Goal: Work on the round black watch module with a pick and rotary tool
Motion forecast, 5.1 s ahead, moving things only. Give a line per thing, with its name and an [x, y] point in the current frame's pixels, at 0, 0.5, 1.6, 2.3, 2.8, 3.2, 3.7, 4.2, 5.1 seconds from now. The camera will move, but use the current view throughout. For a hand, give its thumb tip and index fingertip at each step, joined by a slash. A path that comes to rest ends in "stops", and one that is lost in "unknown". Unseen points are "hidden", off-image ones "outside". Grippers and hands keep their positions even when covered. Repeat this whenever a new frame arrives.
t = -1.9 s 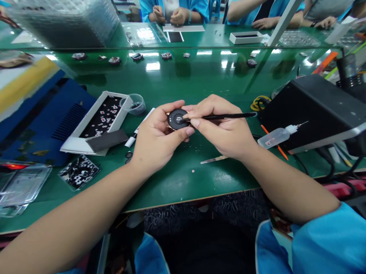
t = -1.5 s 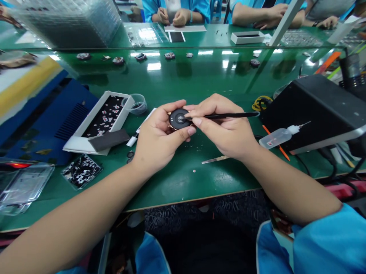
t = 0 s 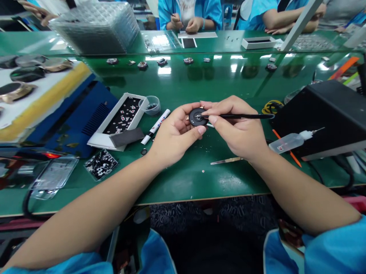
left hand: [212, 131]/[202, 107] [210, 131]/[206, 100] [212, 138]/[204, 105] [214, 140]/[202, 106] [217, 139]/[198, 108] [216, 138]/[196, 108] [218, 138]/[195, 111] [216, 138]/[196, 108] [216, 135]/[197, 109]
right hand: [209, 118]/[206, 121] [211, 118]/[210, 121] [209, 120]/[207, 122] [209, 122]/[206, 125] [208, 123]/[204, 126] [207, 124]/[203, 129] [208, 121]/[204, 124] [209, 120]/[205, 123] [209, 118]/[206, 121]

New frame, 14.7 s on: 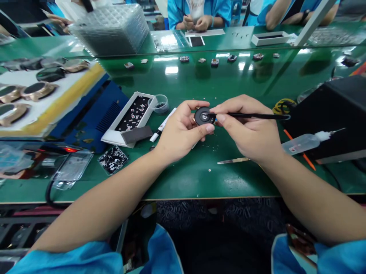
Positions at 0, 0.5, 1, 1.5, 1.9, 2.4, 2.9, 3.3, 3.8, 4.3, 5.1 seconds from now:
left hand: [221, 135]/[208, 106] [222, 134]/[204, 107] [222, 132]/[201, 108] [220, 133]/[205, 102] [220, 133]/[208, 101] [220, 130]/[208, 101] [217, 132]/[210, 102] [216, 133]/[210, 102] [218, 131]/[210, 102] [220, 131]/[204, 105] [217, 134]/[199, 106]

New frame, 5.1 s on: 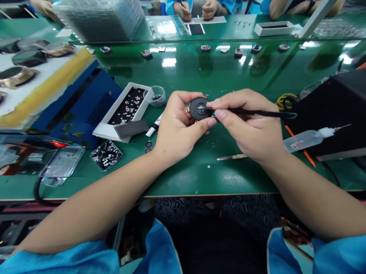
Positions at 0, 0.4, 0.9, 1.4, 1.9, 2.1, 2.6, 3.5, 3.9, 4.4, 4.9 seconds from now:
long black tweezers (pick): [249, 112] [255, 109] [256, 109] [253, 114] [250, 116] [250, 114] [251, 113] [259, 108] [258, 106] [261, 106] [256, 106]
left hand: [217, 129]/[199, 99] [209, 119]/[204, 95] [219, 136]/[208, 97] [218, 130]/[206, 95] [215, 123]/[203, 96] [214, 123]/[201, 98] [214, 130]/[203, 96] [217, 131]/[207, 95] [217, 128]/[207, 95] [217, 126]/[207, 95] [218, 131]/[206, 95]
right hand: [215, 111]/[211, 111] [217, 106]/[216, 108] [217, 112]/[216, 115] [217, 110]/[212, 113] [217, 113]/[209, 115] [216, 112]/[210, 115] [216, 112]/[212, 114] [217, 112]/[217, 112] [216, 111]/[219, 113] [218, 111]/[223, 115] [215, 112]/[217, 112]

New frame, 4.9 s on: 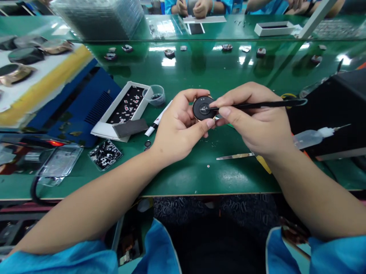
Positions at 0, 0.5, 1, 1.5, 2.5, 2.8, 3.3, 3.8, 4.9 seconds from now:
long black tweezers (pick): [257, 105] [254, 109] [256, 107] [254, 110] [255, 112] [251, 115] [255, 112] stops
left hand: [219, 130]/[207, 95] [218, 126]/[204, 96] [215, 123]/[208, 94] [219, 130]/[209, 97] [219, 129]/[203, 98] [220, 130]/[202, 99] stops

